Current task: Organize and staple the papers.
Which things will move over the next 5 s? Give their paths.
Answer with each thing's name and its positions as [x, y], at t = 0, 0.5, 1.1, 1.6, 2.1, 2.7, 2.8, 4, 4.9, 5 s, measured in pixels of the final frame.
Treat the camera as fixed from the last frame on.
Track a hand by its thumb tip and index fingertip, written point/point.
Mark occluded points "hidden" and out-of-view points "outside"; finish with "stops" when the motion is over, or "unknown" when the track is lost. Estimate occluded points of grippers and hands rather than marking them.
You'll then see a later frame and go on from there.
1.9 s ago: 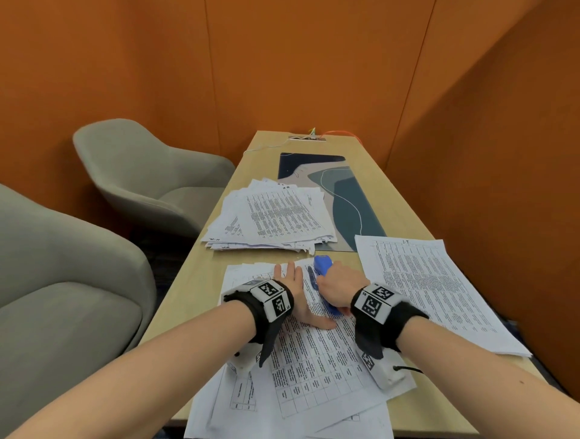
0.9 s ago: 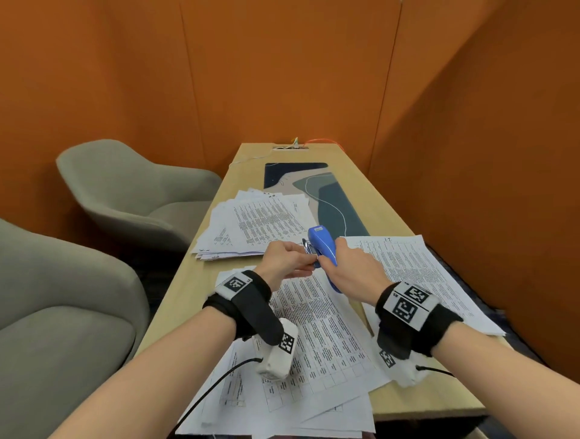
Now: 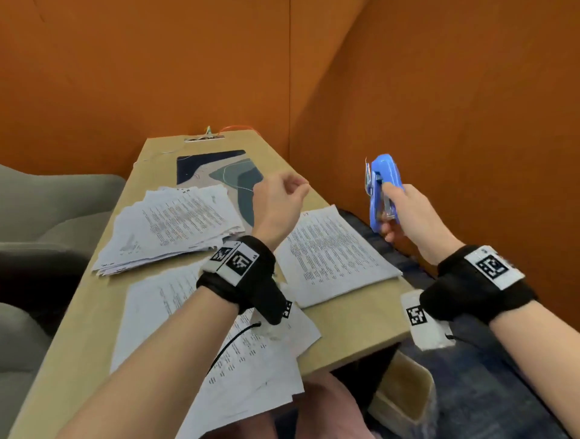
blue stapler: [382, 188] outside outside [496, 200] [269, 240] [239, 253] [235, 263] stops
set of printed sheets: [213, 339] [213, 339] [213, 339] [213, 339] [223, 332] [219, 322] [221, 310] [173, 211] [154, 217] [153, 217]
left hand: [307, 181]/[310, 184] [503, 349]/[505, 350] [431, 332]/[440, 334] [435, 287]/[439, 288] [170, 287]/[164, 258] [173, 282]/[177, 259] [168, 267]/[169, 256] [102, 191]/[84, 180] [71, 171]/[64, 143] [69, 167]/[63, 149]
right hand: [385, 184]/[378, 197] outside/[571, 264] outside [443, 197]/[430, 194] [286, 247]/[295, 254] [255, 243]/[262, 225] [249, 248]/[261, 229] [204, 176]/[211, 163] [206, 146]/[184, 130] [205, 147]/[187, 125]

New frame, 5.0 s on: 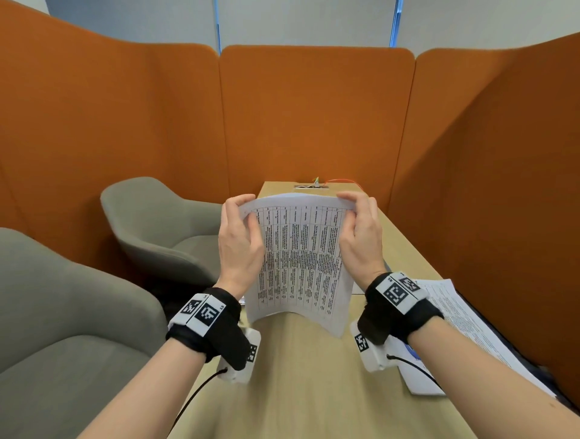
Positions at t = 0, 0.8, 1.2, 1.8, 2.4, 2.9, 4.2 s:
blue stapler: [411, 350] [411, 350] [411, 350] [411, 350] [395, 331] [367, 281] [270, 269]
set of printed sheets: [299, 262] [301, 259] [303, 257] [315, 367] [313, 379] [310, 375] [312, 387]
left hand: [251, 213]/[250, 199] [255, 214]/[241, 198] [256, 228]/[257, 223] [263, 298]/[271, 299] [265, 308]/[263, 305] [266, 302]/[265, 300] [276, 287]/[273, 288]
right hand: [352, 211]/[340, 191] [343, 229]/[343, 216] [344, 242]/[342, 228] [356, 338]/[347, 313] [384, 303]/[395, 298] [367, 270]/[370, 282] [276, 234]/[282, 253]

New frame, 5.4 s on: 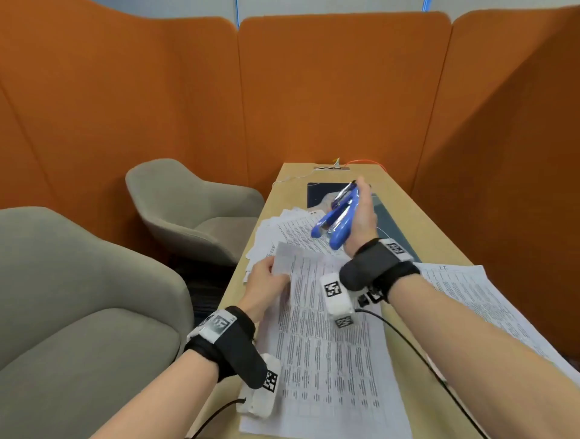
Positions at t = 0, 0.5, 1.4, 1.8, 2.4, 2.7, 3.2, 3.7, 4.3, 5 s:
blue stapler: [338, 215] [463, 308] [462, 324] [461, 323] [444, 279] [403, 296] [368, 332] [360, 329] [297, 320] [296, 319]
set of printed sheets: [324, 342] [395, 295] [457, 317] stops
set of printed sheets with handwritten initials: [295, 231] [295, 231] [312, 232] [317, 228] [312, 337] [326, 360] [329, 370] [330, 375] [326, 391] [329, 391]
left hand: [289, 272]/[288, 261] [332, 238]/[334, 241] [296, 248]/[298, 254] [305, 225]/[289, 234] [326, 325]/[316, 335] [310, 371]/[312, 342] [280, 327]/[276, 296] [279, 317]/[281, 283] [292, 356]/[269, 303] [293, 357]/[270, 305]
right hand: [354, 178]/[339, 196] [435, 259]/[431, 287] [434, 279]/[425, 286] [434, 277]/[425, 285] [433, 236]/[423, 263] [381, 256]/[386, 282] [348, 319]/[355, 326] [340, 325]/[354, 331] [290, 320]/[301, 301] [291, 320]/[300, 306]

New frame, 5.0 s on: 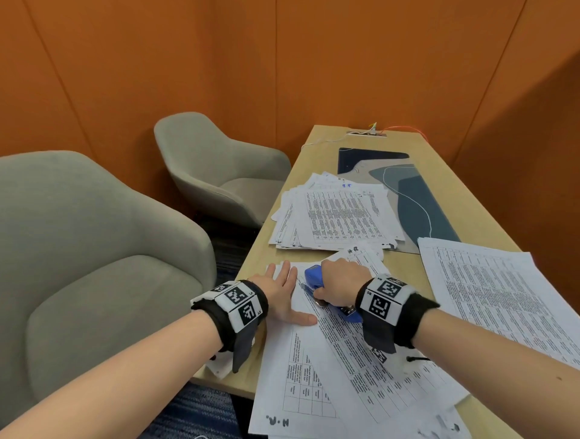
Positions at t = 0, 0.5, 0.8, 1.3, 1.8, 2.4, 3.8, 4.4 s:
blue stapler: [322, 285] [320, 284] [323, 287] [313, 278] [337, 277] [385, 300] [363, 288] [358, 273]
set of printed sheets with handwritten initials: [349, 358] [343, 354] [343, 352] [333, 355] [332, 350] [346, 356] stops
left hand: [315, 322]/[294, 268] [313, 319]/[292, 265] [323, 321]/[288, 266] [324, 329]/[288, 266] [325, 328]/[288, 264] [349, 307]/[344, 272] [359, 327]/[334, 268] [361, 326]/[334, 265]
right hand: [316, 286]/[327, 273] [312, 290]/[323, 277] [315, 296]/[330, 283] [312, 280]/[326, 276] [335, 272]/[346, 273] [383, 303]/[394, 300] [363, 287]/[374, 286] [354, 272]/[367, 272]

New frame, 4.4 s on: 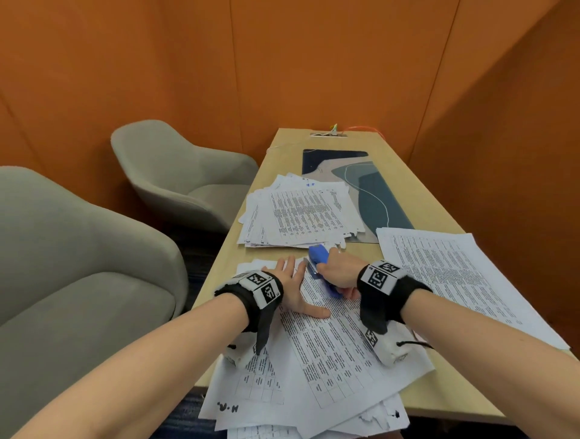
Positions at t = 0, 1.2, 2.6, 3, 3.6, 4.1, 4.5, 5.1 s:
blue stapler: [322, 265] [338, 248] [372, 282] [372, 282] [372, 282] [372, 282] [375, 275] [381, 254]
set of printed sheets with handwritten initials: [317, 348] [324, 327] stops
left hand: [327, 314]/[301, 260] [321, 243]/[323, 240] outside outside outside [326, 266]/[329, 264] [295, 278]/[298, 254] [295, 279]/[295, 256]
right hand: [318, 265]/[331, 264] [339, 253]/[347, 251] outside unknown

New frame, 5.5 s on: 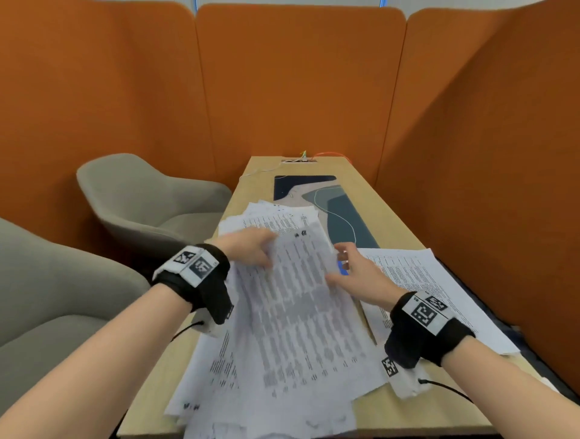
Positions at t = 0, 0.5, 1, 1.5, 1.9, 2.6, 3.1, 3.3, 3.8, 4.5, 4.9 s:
set of printed sheets with handwritten initials: [290, 321] [300, 218] [276, 234] [272, 231] [266, 229] [267, 235] [266, 233] [265, 231] [267, 230] [270, 226] [285, 331]
left hand: [271, 263]/[278, 249] [252, 186]/[203, 168] [231, 212]/[213, 197] [234, 208]/[195, 176] [224, 186]/[219, 147] [219, 181]/[221, 166] [219, 183]/[221, 173] [220, 184]/[208, 164] [225, 201]/[208, 189] [219, 193]/[219, 184] [240, 288]/[254, 273]
right hand: [327, 272]/[331, 249] [340, 219]/[335, 199] [307, 209]/[316, 199] [308, 195]/[321, 186] [316, 179]/[304, 151] [315, 182]/[309, 156] [315, 180]/[300, 163] [310, 179]/[315, 148] [307, 196]/[312, 186] [315, 207]/[307, 191] [325, 293]/[315, 278]

